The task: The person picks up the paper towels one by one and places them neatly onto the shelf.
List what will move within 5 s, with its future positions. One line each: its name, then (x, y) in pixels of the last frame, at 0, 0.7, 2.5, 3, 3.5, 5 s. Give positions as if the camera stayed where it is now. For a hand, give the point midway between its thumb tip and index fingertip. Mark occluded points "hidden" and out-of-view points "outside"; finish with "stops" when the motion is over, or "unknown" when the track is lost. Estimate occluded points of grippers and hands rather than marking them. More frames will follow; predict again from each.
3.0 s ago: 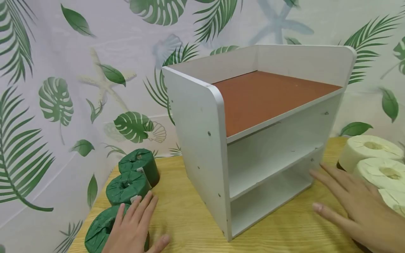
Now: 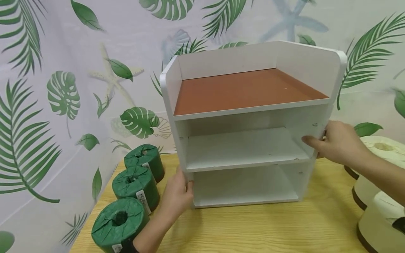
cream-wrapped paper roll: (386, 225) (386, 225) hidden (301, 222) (242, 220) (240, 219)
left hand: (199, 168) (191, 176) (225, 215) (234, 211) (229, 202) (225, 211)

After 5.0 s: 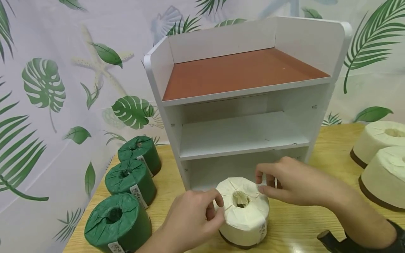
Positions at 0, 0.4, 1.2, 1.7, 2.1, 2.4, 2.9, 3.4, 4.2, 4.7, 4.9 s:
cream-wrapped paper roll: (243, 212) (242, 213) (239, 213) (232, 214) (232, 215) (232, 215) (227, 218) (228, 219) (227, 218) (228, 218) (225, 216)
left hand: (226, 203) (233, 210) (227, 206) (220, 203) (220, 203) (224, 205) (215, 198) (215, 207) (216, 206) (221, 211) (215, 207)
right hand: (259, 187) (257, 190) (253, 186) (251, 198) (248, 186) (247, 188) (249, 201) (246, 194) (251, 205) (246, 196) (246, 201)

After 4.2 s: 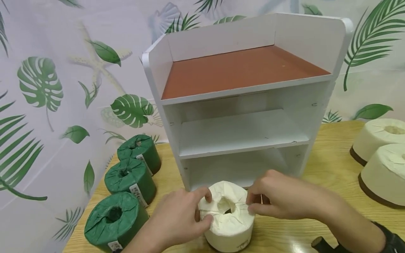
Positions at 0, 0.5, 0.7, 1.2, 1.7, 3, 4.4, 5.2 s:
cream-wrapped paper roll: (227, 216) (229, 216) (226, 214) (223, 213) (224, 212) (223, 212) (213, 174) (208, 171)
left hand: (216, 204) (221, 209) (215, 205) (214, 203) (213, 198) (194, 169) (191, 154) (159, 181)
right hand: (251, 203) (246, 194) (246, 199) (245, 191) (248, 201) (236, 219) (223, 166) (224, 166)

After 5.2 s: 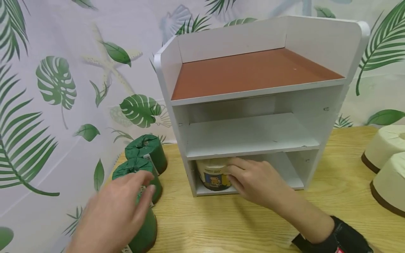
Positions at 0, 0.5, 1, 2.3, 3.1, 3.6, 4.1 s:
green-wrapped paper roll: (138, 231) (138, 231) (138, 231) (170, 228) (245, 225) (246, 225) (236, 224)
left hand: (167, 181) (123, 191) (111, 195) (163, 203) (222, 204) (235, 221) (225, 212)
right hand: (231, 168) (255, 150) (255, 150) (257, 149) (251, 158) (250, 204) (251, 209)

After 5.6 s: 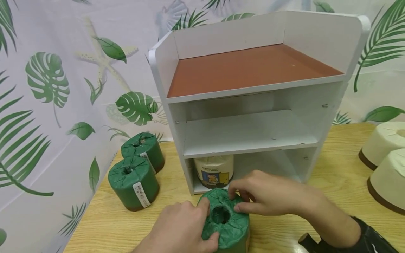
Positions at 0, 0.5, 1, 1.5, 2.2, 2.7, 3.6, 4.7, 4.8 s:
green-wrapped paper roll: (223, 222) (218, 220) (219, 217) (217, 217) (255, 192) (261, 175) (262, 168) (265, 165) (265, 165)
left hand: (217, 219) (208, 209) (212, 212) (200, 185) (193, 161) (197, 158) (198, 163) (138, 166) (138, 166)
right hand: (237, 200) (238, 203) (237, 200) (226, 211) (262, 190) (268, 170) (271, 167) (267, 148) (267, 148)

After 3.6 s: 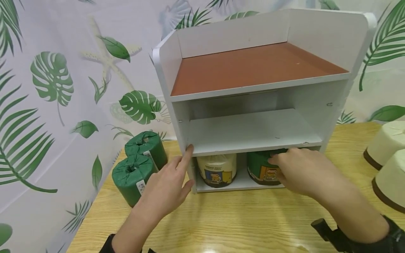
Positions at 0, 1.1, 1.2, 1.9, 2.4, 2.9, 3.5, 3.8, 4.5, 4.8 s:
green-wrapped paper roll: (135, 180) (141, 182) (140, 182) (162, 200) (183, 213) (227, 219) (228, 218) (227, 219) (224, 220) (222, 220)
left hand: (201, 161) (141, 164) (141, 164) (163, 184) (179, 201) (219, 196) (222, 208) (219, 209) (218, 206) (215, 200)
right hand: (274, 167) (270, 147) (270, 147) (270, 147) (270, 147) (268, 148) (239, 191) (241, 201) (238, 199) (245, 209)

